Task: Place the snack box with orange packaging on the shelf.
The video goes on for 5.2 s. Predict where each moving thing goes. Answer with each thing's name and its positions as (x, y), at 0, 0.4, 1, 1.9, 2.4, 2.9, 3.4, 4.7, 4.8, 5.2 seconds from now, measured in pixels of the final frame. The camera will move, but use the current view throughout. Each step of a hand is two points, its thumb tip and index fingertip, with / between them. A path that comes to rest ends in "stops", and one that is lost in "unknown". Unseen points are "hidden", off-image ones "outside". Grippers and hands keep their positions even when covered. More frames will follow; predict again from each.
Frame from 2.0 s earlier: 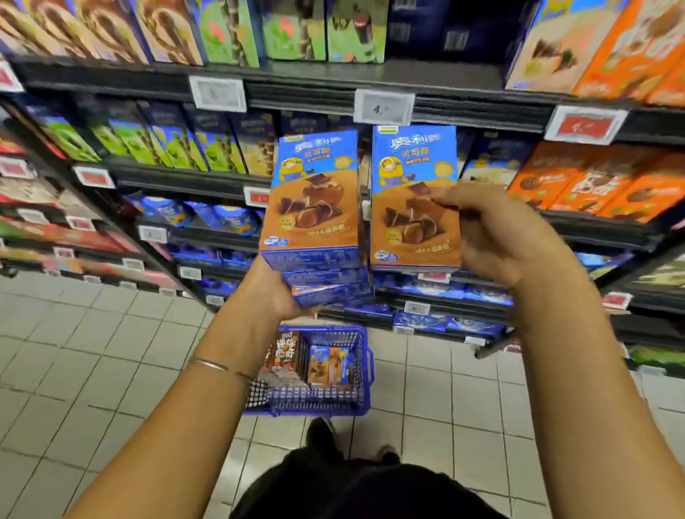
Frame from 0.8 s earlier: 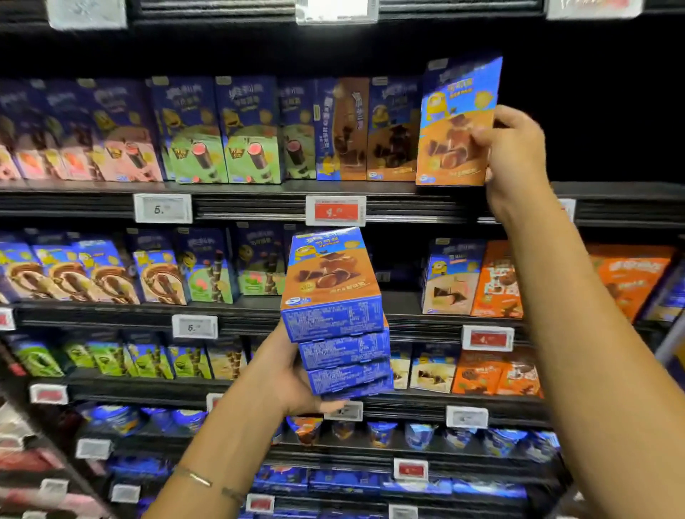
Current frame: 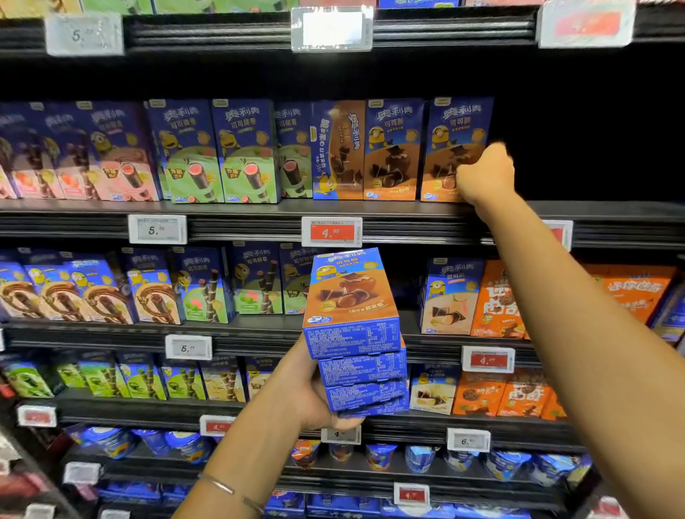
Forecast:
orange and blue Oreo snack box: (456, 150) (452, 149) (421, 157) stops
orange and blue Oreo snack box: (349, 294) (353, 294) (348, 309) (325, 332) (343, 159) (341, 151) (331, 152) (324, 151) stops
orange and blue Oreo snack box: (362, 367) (364, 366) (360, 380) (297, 389) (300, 356) (299, 349) (296, 346) (317, 298) (338, 246) (409, 151)
orange and blue Oreo snack box: (366, 393) (368, 391) (362, 404) (323, 424) (309, 426) (307, 420) (306, 418) (276, 357) (284, 343) (289, 333)
orange and blue Oreo snack box: (371, 409) (373, 406) (366, 416) (323, 436) (310, 439) (307, 434) (306, 430) hidden hidden hidden
left hand: (350, 338)/(365, 361) (353, 334)/(366, 359) (326, 330)/(365, 360) (265, 329)/(331, 353) (241, 335)/(313, 362) (244, 324)/(314, 357) (241, 322)/(308, 354) (260, 312)/(294, 323) (263, 306)/(295, 319) (268, 296)/(303, 309)
right hand: (462, 170)/(482, 153) (450, 173)/(474, 153) (379, 225)/(388, 236) (325, 295)/(334, 300) (364, 142)/(369, 140) (358, 137)/(376, 137) (345, 143)/(368, 136) (330, 284)/(328, 288) (355, 241)/(351, 239) (418, 143)/(432, 136)

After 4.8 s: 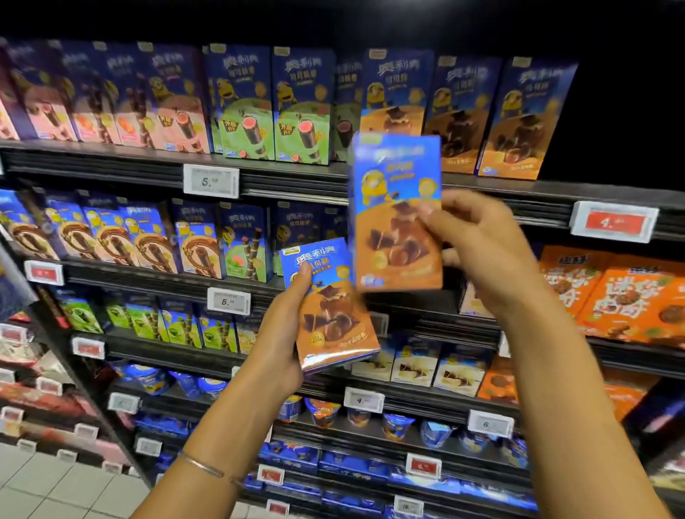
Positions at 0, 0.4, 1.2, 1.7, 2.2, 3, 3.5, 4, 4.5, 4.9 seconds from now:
orange and blue Oreo snack box: (397, 212) (480, 117) (458, 116) stops
orange and blue Oreo snack box: (329, 305) (336, 296) (351, 293) (355, 289) (424, 238) (536, 123) (533, 124) (531, 125) (527, 124) (526, 122)
orange and blue Oreo snack box: hidden hidden hidden hidden (341, 274) (374, 222) (393, 94) (391, 116) stops
left hand: (312, 266)/(339, 283) (320, 257)/(351, 274) (334, 252)/(361, 271) (336, 247)/(338, 260) (323, 255)/(316, 259) (345, 202)/(354, 210) (369, 73)/(376, 80) (386, 110)/(343, 91) (410, 118)/(385, 112) (417, 115)/(383, 112)
right hand: (418, 207)/(412, 205) (494, 107)/(509, 101) (477, 127)/(497, 111) (371, 271)/(376, 262) (447, 228)/(449, 220) (556, 115)/(581, 103) (525, 137)/(570, 118) (506, 136)/(542, 123) (496, 135)/(512, 132) (491, 133)/(505, 129)

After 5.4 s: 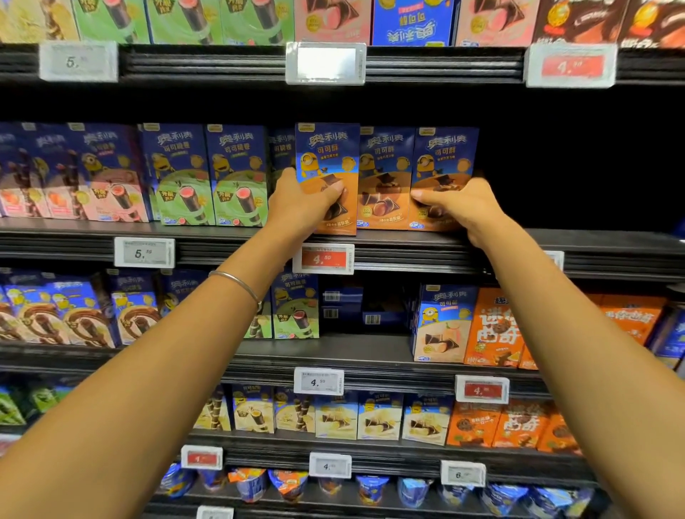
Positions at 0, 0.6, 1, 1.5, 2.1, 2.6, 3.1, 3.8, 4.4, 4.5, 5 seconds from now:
orange and blue Oreo snack box: hidden hidden outside outside outside outside outside outside outside outside (324, 444)
orange and blue Oreo snack box: hidden hidden outside outside outside outside outside outside outside outside (269, 435)
left hand: (339, 183)/(314, 178) (286, 203)/(270, 193) (239, 476)/(247, 481) outside outside outside outside outside outside outside (270, 457)/(331, 425)
right hand: (409, 193)/(429, 189) (454, 204)/(479, 191) (382, 433)/(379, 420) outside outside outside outside outside outside outside (351, 462)/(336, 467)

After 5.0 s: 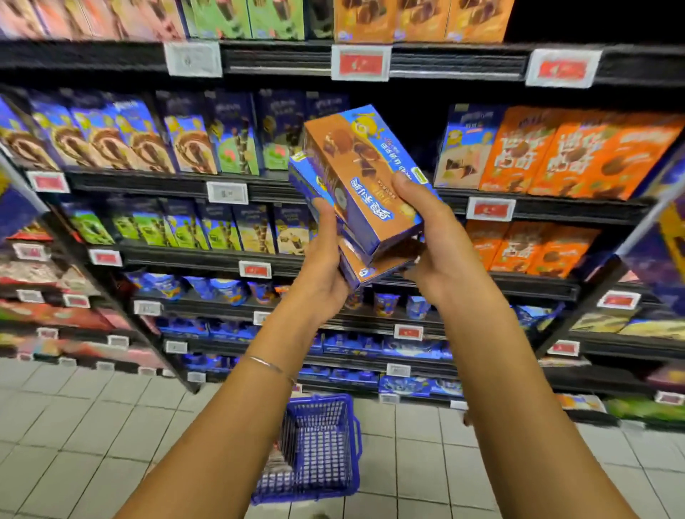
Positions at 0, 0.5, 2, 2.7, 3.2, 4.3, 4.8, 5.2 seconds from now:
orange and blue Oreo snack box: (366, 177) (362, 78) outside outside outside stops
orange and blue Oreo snack box: (319, 198) (305, 118) (365, 17) outside (402, 1) outside outside outside
orange and blue Oreo snack box: (369, 264) (354, 193) (383, 114) (387, 94) (392, 101) (399, 45) (398, 37) (399, 33)
left hand: (325, 195)/(365, 201) (313, 119)/(361, 129) (328, 8)/(359, 32) outside/(368, 6) outside/(378, 23) (401, 19)/(388, 30) (401, 9)/(387, 27) (402, 6)/(389, 21)
right hand: (387, 183)/(374, 193) (390, 79)/(381, 91) outside outside outside outside (475, 5)/outside (472, 4)/outside

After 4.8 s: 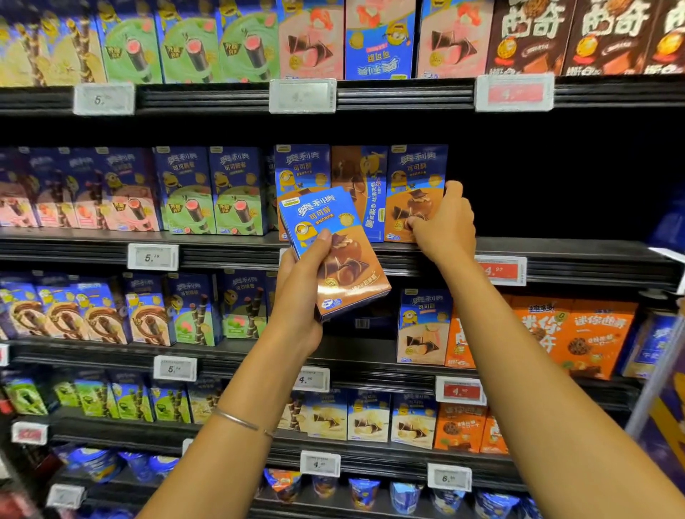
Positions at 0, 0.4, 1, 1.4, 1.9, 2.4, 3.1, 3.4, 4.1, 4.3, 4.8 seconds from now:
orange and blue Oreo snack box: (415, 194) (414, 193) (427, 170) stops
orange and blue Oreo snack box: (334, 251) (335, 249) (338, 248) (350, 243) (398, 214) (388, 187) (389, 196) (392, 195) stops
orange and blue Oreo snack box: hidden hidden (291, 205) (294, 223) (286, 185) (316, 190) (322, 194) (324, 193) (334, 193) stops
left hand: (331, 236)/(326, 239) (332, 234)/(327, 236) (319, 222)/(333, 227) (294, 221)/(324, 225) (275, 193)/(282, 188) (299, 188)/(293, 179) (325, 206)/(283, 172) (323, 208)/(279, 175) (339, 212)/(283, 174) (342, 212)/(283, 174) (286, 184)/(260, 175)
right hand: (410, 215)/(441, 192) (407, 214)/(445, 189) (337, 234)/(350, 227) (355, 241)/(349, 238) (407, 211)/(406, 206) (400, 183)/(416, 174) (390, 201)/(442, 172) (393, 201)/(440, 167) (401, 200)/(451, 178) (399, 200)/(449, 178) (408, 208)/(435, 191)

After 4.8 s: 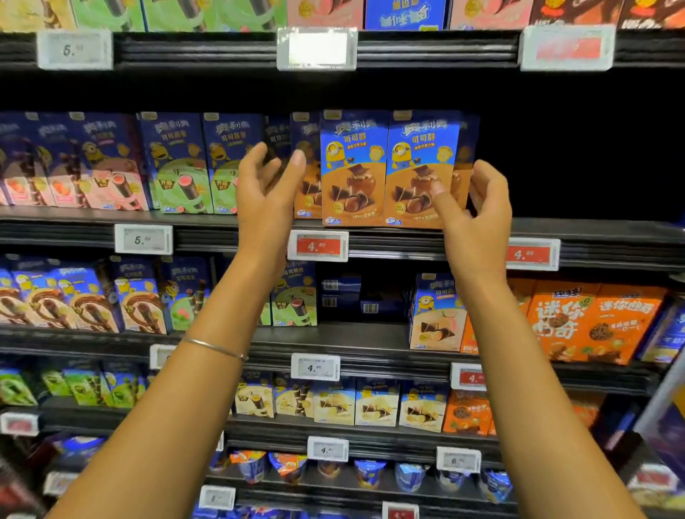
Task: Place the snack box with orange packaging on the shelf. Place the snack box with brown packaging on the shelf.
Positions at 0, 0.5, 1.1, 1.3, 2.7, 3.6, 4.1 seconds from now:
left hand: (298, 157)/(266, 146) outside outside outside outside outside outside
right hand: (437, 185)/(467, 166) (350, 507)/(348, 500) outside outside outside outside outside

